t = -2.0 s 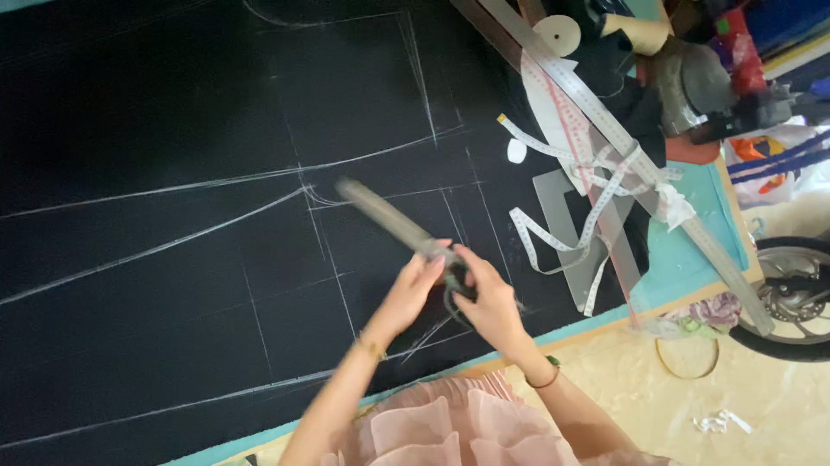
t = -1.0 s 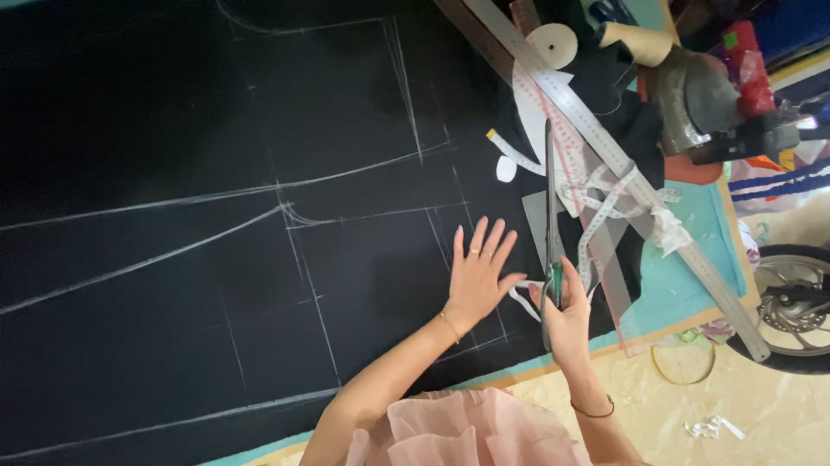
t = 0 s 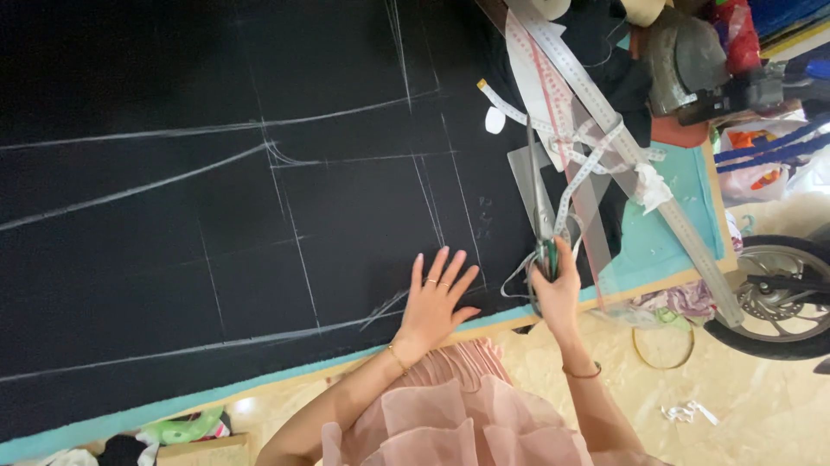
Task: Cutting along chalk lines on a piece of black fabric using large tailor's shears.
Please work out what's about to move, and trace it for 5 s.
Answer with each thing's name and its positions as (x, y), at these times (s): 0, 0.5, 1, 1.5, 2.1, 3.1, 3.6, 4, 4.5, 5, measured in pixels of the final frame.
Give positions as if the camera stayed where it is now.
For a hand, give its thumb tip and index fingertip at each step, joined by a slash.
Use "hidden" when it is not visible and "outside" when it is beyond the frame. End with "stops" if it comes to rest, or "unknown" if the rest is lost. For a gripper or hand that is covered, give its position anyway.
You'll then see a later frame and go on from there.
large tailor's shears with green handles: (541, 223) (566, 274) (485, 378) (512, 427) (523, 424) (513, 427) (517, 425) (510, 422) (512, 408) (506, 380)
left hand: (478, 312)/(475, 268) (456, 348)/(464, 306) (432, 353)/(446, 320) (443, 355)/(453, 327) (453, 347)/(457, 328) (454, 332)/(455, 312) (443, 323)/(452, 311) (462, 347)/(465, 321) (458, 357)/(468, 330) (459, 347)/(464, 316)
right hand: (531, 266)/(551, 239) (538, 309)/(552, 285) (494, 420)/(484, 369) (521, 459)/(508, 415) (534, 448)/(514, 410) (521, 452)/(508, 408) (525, 449)/(509, 409) (518, 446)/(501, 408) (518, 431)/(502, 391) (503, 403)/(501, 364)

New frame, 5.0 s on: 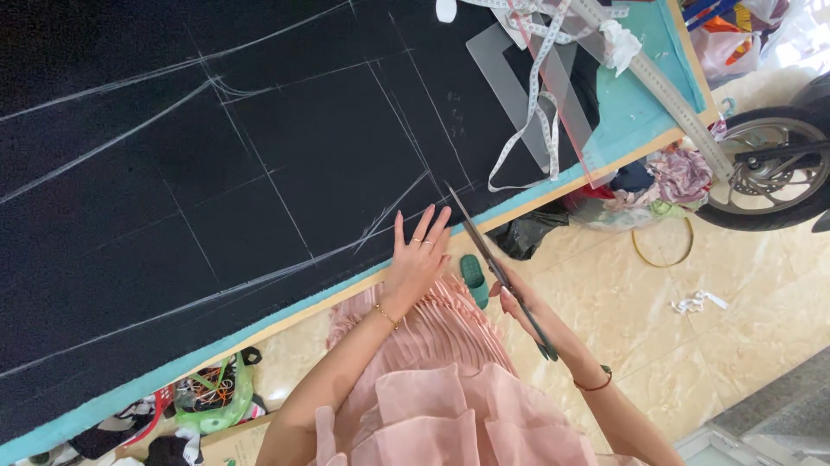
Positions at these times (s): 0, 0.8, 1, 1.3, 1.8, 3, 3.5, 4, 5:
large tailor's shears with green handles: (501, 273) (496, 266) (495, 266) (495, 265) (496, 266) (493, 265) (485, 251) (484, 245) (463, 202)
right hand: (501, 294)/(493, 261) (499, 287)/(492, 253) (499, 288)/(491, 253) (499, 288)/(492, 254) (500, 288)/(492, 253) (497, 278)/(486, 258) (484, 266)/(477, 238) (483, 255)/(475, 232) (462, 210)/(452, 195)

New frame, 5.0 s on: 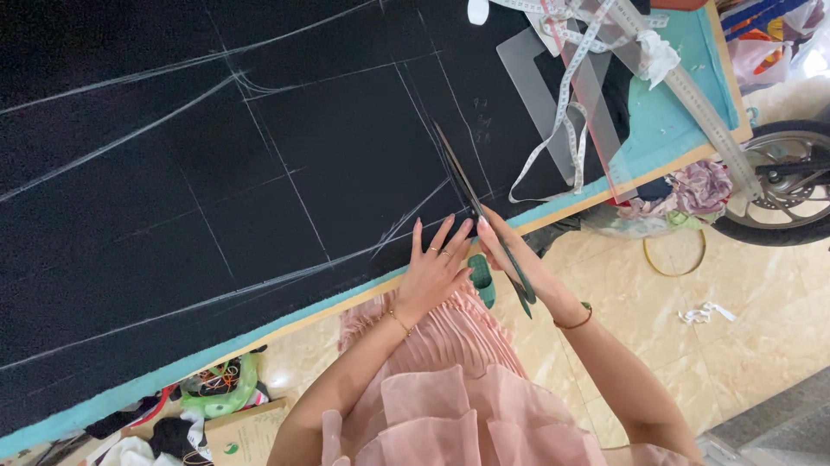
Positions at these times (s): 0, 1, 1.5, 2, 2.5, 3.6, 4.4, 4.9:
large tailor's shears with green handles: (482, 217) (470, 184) (463, 165) (461, 159) (457, 156) (454, 148) (456, 145) (463, 145)
left hand: (470, 269)/(467, 237) (473, 270)/(469, 236) (475, 269)/(471, 238) (476, 269)/(473, 239) (478, 270)/(475, 240) (479, 270)/(475, 240) (485, 270)/(480, 238) (490, 273)/(483, 237)
right hand: (481, 227)/(470, 209) (468, 187)/(460, 181) (461, 171)/(458, 163) (459, 162)/(453, 165) (453, 157)/(452, 154) (451, 150)/(445, 156) (450, 145)/(449, 145) (460, 144)/(453, 157)

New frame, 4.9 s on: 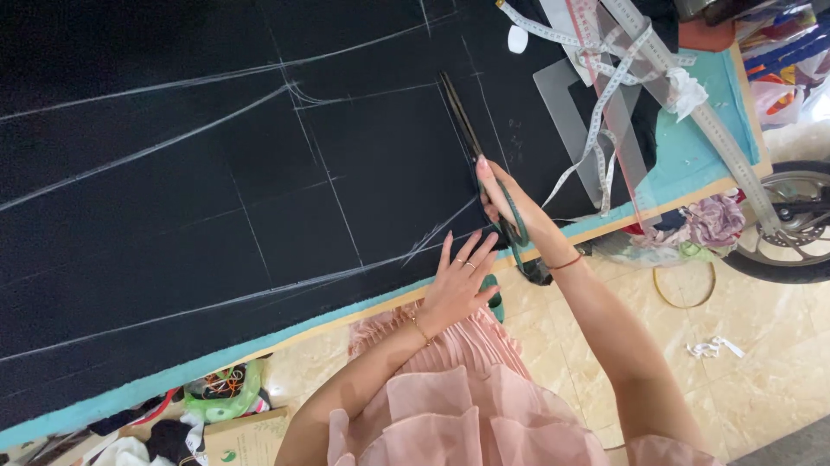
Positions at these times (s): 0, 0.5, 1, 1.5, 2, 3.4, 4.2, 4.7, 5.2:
large tailor's shears with green handles: (482, 162) (554, 180) (630, 181) (632, 202) (630, 209) (598, 224) (575, 232) (568, 233) (558, 237)
left hand: (497, 288)/(493, 252) (516, 284)/(509, 254) (543, 274)/(531, 261) (545, 269)/(546, 258) (534, 260)/(543, 261) (541, 252)/(556, 261) (546, 252)/(562, 265) stops
right hand: (481, 161)/(470, 172) (561, 179)/(551, 200) (664, 188)/(614, 182) (663, 216)/(606, 203) (662, 222)/(607, 211) (623, 233)/(592, 227) (598, 243)/(591, 239) (579, 244)/(592, 241) (565, 246)/(582, 241)

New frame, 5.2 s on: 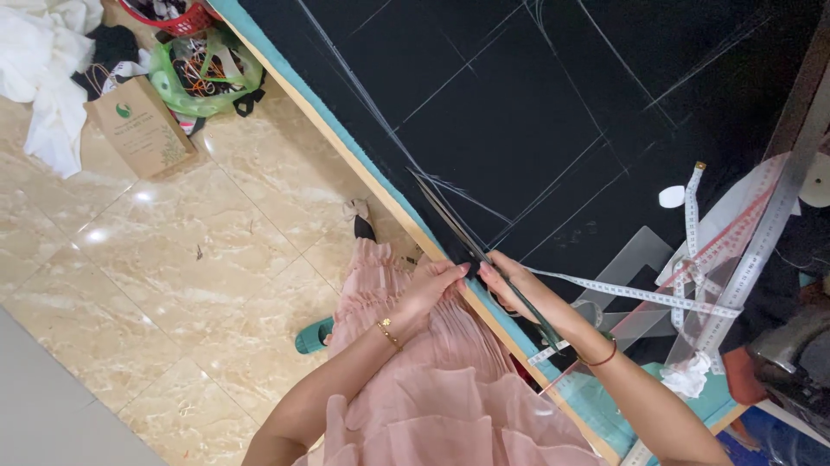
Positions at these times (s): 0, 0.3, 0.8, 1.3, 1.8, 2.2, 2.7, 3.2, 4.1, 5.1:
large tailor's shears with green handles: (485, 259) (478, 245) (468, 233) (460, 214) (444, 194) (442, 187) (444, 189) (443, 181) (429, 150) (411, 117)
left hand: (464, 266)/(460, 283) (467, 268)/(461, 286) (468, 269)/(461, 285) (471, 272)/(465, 284) (474, 274)/(469, 286) (452, 245)/(437, 254) (400, 156)/(381, 136) (402, 159)/(392, 146) (407, 172)/(398, 153) (376, 123)/(353, 86)
right hand: (481, 266)/(489, 282) (473, 249)/(479, 267) (465, 236)/(472, 254) (458, 216)/(460, 237) (436, 196)/(439, 214) (442, 191)/(439, 215) (441, 197)/(441, 215) (438, 186)/(436, 205) (427, 153)/(432, 179) (405, 115)/(414, 147)

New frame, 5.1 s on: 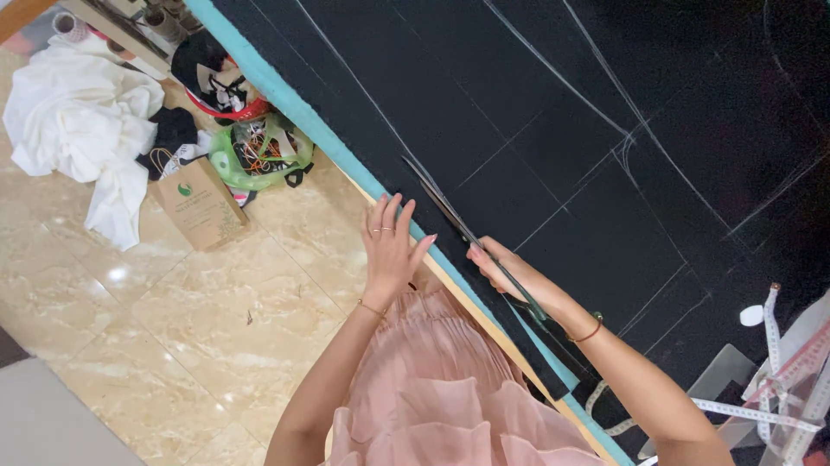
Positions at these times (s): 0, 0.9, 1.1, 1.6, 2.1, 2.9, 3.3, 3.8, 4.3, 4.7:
large tailor's shears with green handles: (475, 242) (455, 203) (455, 200) (455, 192) (465, 197) (447, 170) (433, 151) (421, 126) (414, 120) (406, 106)
left hand: (435, 238)/(414, 207) (438, 231)/(419, 198) (437, 230)/(418, 197) (383, 165)/(366, 138) (391, 150)/(354, 108) (397, 153)/(349, 106) (401, 156)/(345, 102) (404, 159)/(347, 102) (404, 160)/(348, 103) (324, 55)/(296, 14)
right hand: (472, 247)/(475, 266) (454, 205)/(451, 226) (455, 201)/(458, 226) (453, 198)/(451, 220) (466, 202)/(462, 223) (446, 170)/(446, 196) (428, 152)/(434, 179) (415, 129)/(425, 157) (409, 121)/(420, 151) (399, 106)/(410, 138)

